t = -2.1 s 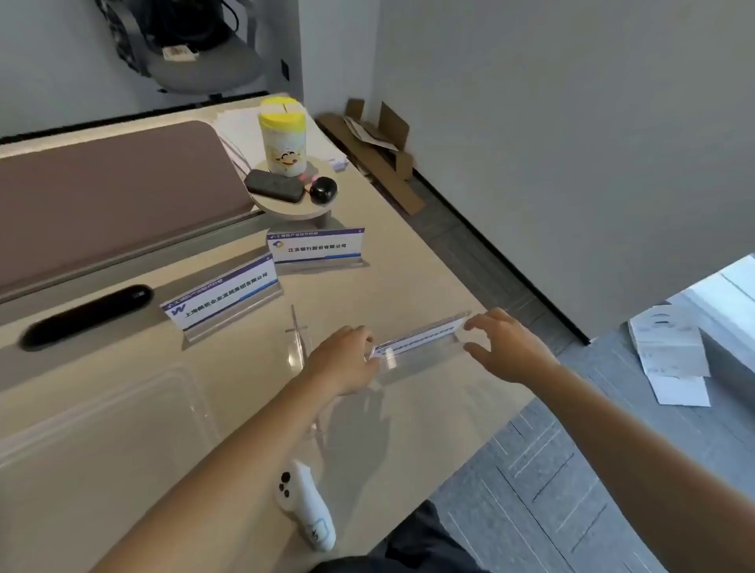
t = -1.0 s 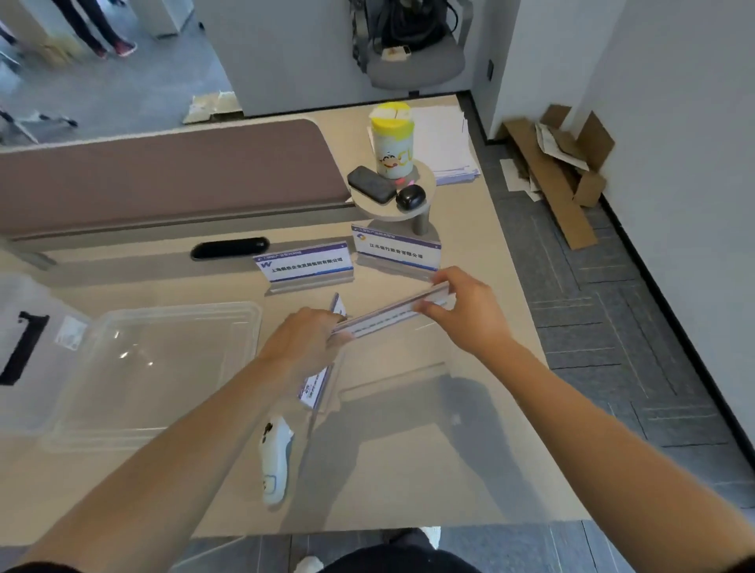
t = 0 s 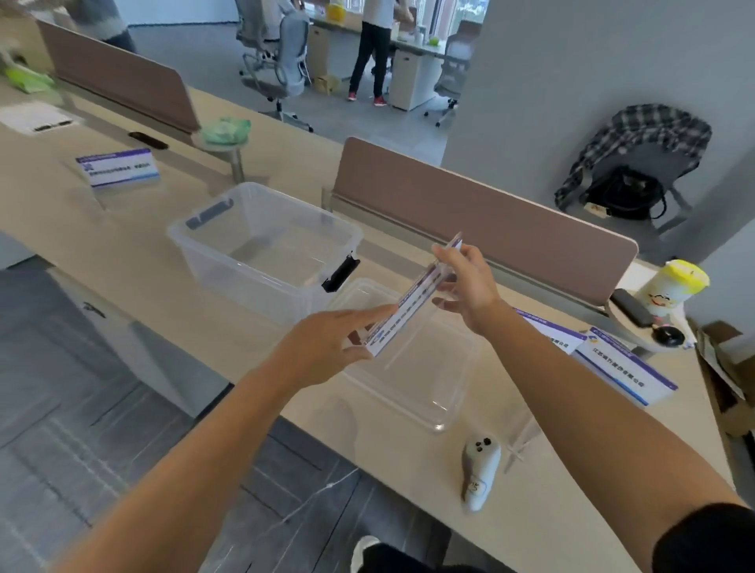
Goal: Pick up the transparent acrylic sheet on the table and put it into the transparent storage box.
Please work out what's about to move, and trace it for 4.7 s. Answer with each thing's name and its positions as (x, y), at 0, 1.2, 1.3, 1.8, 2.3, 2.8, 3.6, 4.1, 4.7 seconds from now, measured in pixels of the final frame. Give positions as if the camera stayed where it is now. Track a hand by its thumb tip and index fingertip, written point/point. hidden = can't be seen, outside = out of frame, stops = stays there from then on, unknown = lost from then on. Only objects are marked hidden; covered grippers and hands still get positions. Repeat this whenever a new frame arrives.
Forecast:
acrylic name sign holder: (410, 300) (256, 198) (256, 200) (277, 225) (274, 265) (262, 258) (239, 244) (231, 242) (228, 241)
left hand: (376, 349)/(398, 300) (206, 226)/(215, 212) (207, 229)/(215, 213) (214, 227)/(217, 205) (214, 222)/(218, 201) (212, 221)/(218, 201) (196, 209)/(209, 213) (195, 205)/(210, 216) (198, 205)/(204, 209)
right hand: (433, 250)/(441, 255) (244, 171)/(260, 170) (250, 182)/(266, 174) (281, 205)/(289, 195) (273, 239)/(279, 233) (233, 244)/(268, 225) (210, 232)/(249, 212) (205, 233)/(239, 210) (203, 232)/(239, 209)

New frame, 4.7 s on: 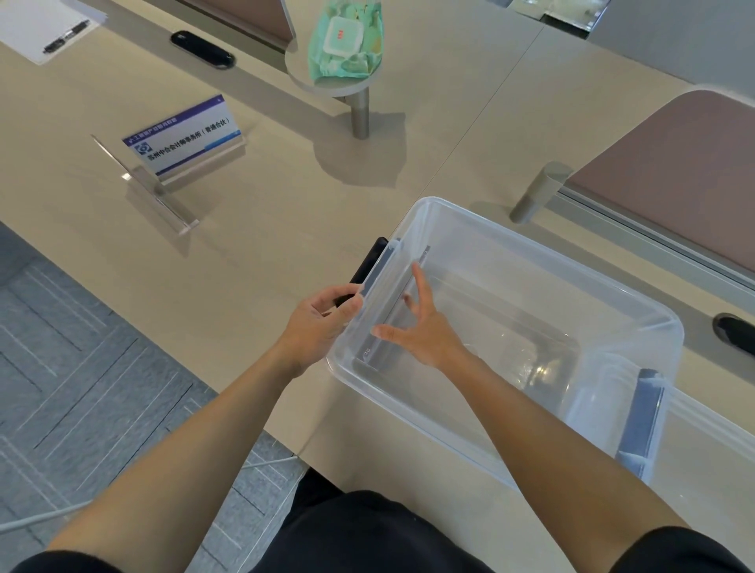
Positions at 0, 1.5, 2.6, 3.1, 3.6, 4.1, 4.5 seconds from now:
left hand: (365, 297)/(368, 289) outside outside outside outside outside outside
right hand: (369, 328)/(413, 259) outside outside outside outside outside outside

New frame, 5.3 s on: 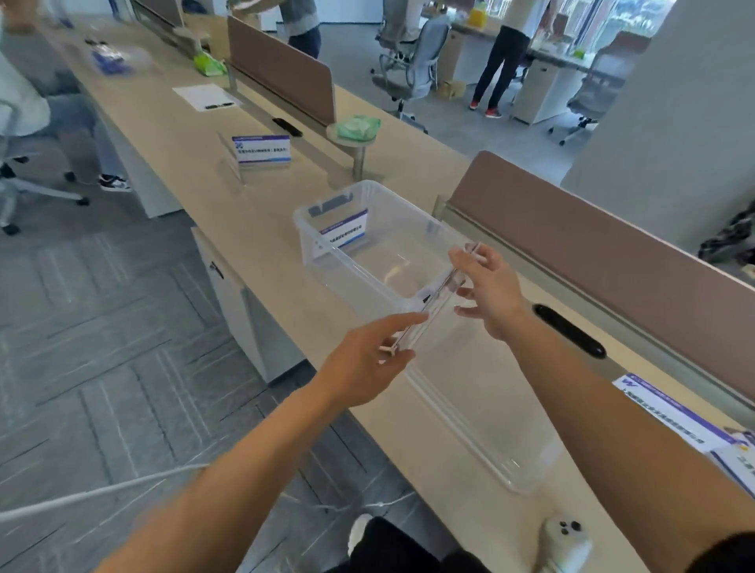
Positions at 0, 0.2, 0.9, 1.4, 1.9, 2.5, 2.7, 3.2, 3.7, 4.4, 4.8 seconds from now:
acrylic name sign holder: (434, 301) (423, 264) (384, 208) (376, 223) (362, 257) (363, 251) (362, 250) (354, 247) stops
left hand: (414, 347)/(430, 314) (396, 310)/(414, 270) (356, 229)/(375, 199) (340, 194)/(349, 192) (340, 207)/(348, 192) stops
right hand: (452, 247)/(458, 250) (438, 212)/(446, 216) (394, 172)/(418, 173) (377, 186)/(396, 184) (367, 226)/(381, 222) (342, 237)/(376, 221) (339, 235)/(375, 219) (331, 232)/(367, 215) stops

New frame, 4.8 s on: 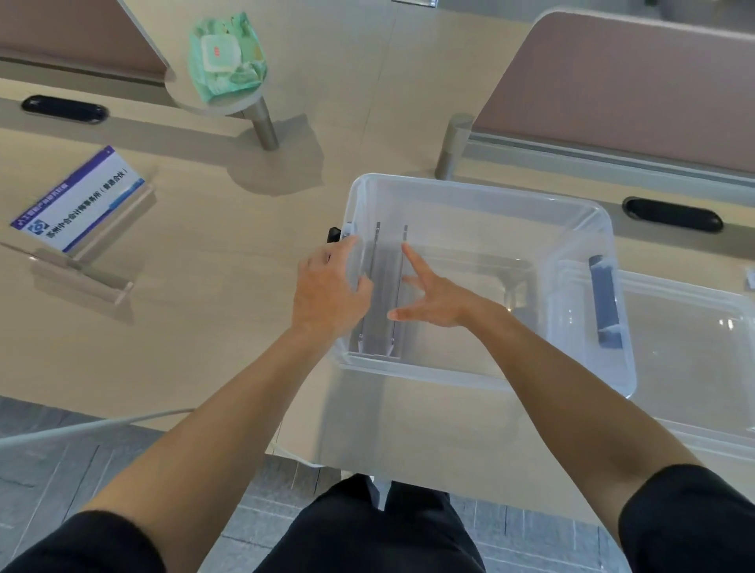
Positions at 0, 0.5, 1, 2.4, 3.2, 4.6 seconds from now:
left hand: (360, 275)/(353, 239) (569, 303)/(564, 273) outside outside outside outside
right hand: (385, 319)/(400, 242) (719, 356)/(726, 348) outside outside outside outside

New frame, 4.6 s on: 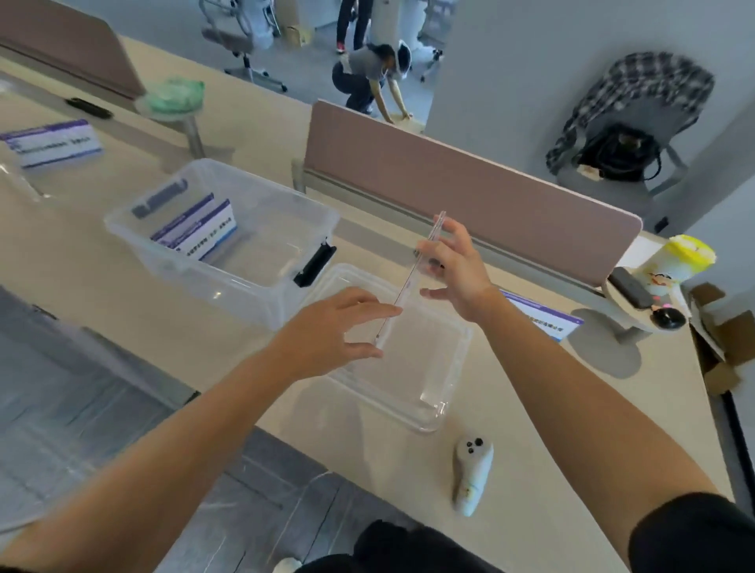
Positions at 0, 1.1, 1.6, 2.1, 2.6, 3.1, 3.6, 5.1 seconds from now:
acrylic name sign holder: (409, 281) (234, 194) (227, 237) (233, 245) (220, 230) (214, 228) (212, 227) (225, 242)
left hand: (381, 352)/(399, 308) (178, 224)/(194, 195) (180, 211)/(185, 182) (178, 210)/(187, 186) (174, 207)/(185, 184) (176, 210)/(180, 181) (176, 213)/(180, 181) (404, 344)/(416, 338)
right hand: (418, 242)/(434, 221) (232, 162)/(258, 163) (229, 211)/(252, 208) (234, 223)/(265, 215) (197, 237)/(235, 211) (188, 235)/(227, 206) (192, 227)/(230, 203) (513, 441)/(528, 443)

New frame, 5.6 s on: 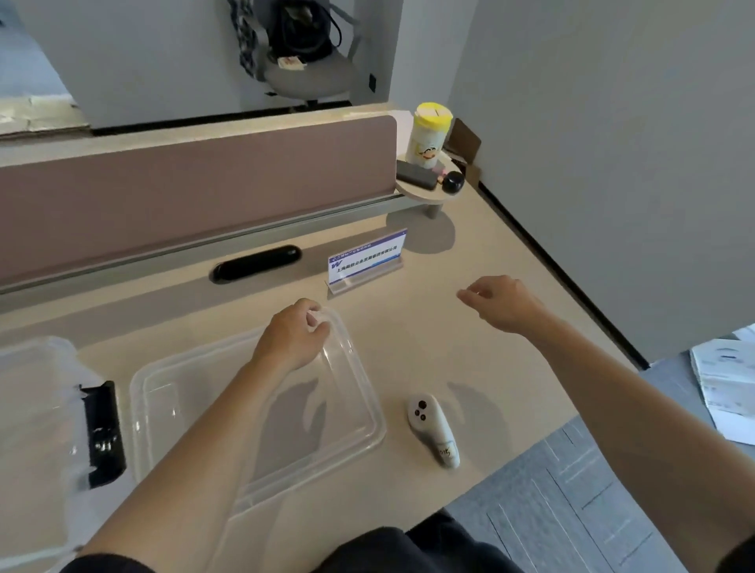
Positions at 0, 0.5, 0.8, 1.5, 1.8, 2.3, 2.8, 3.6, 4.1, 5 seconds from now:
acrylic name sign holder: (367, 261) (367, 261) (367, 261) (360, 276) (369, 280) (381, 246) (344, 285) (28, 412) outside (8, 495)
left hand: (326, 321)/(320, 308) (339, 267)/(335, 276) (337, 259)/(331, 275) (347, 262)/(333, 273) (360, 275)/(354, 285) (392, 266)/(377, 278) (422, 370)/(380, 321) outside/(27, 508) outside outside
right hand: (459, 289)/(466, 299) (423, 229)/(420, 246) (412, 222)/(397, 242) (409, 226)/(397, 242) (408, 234)/(406, 242) (405, 200)/(410, 186) (347, 239)/(336, 210) outside outside outside

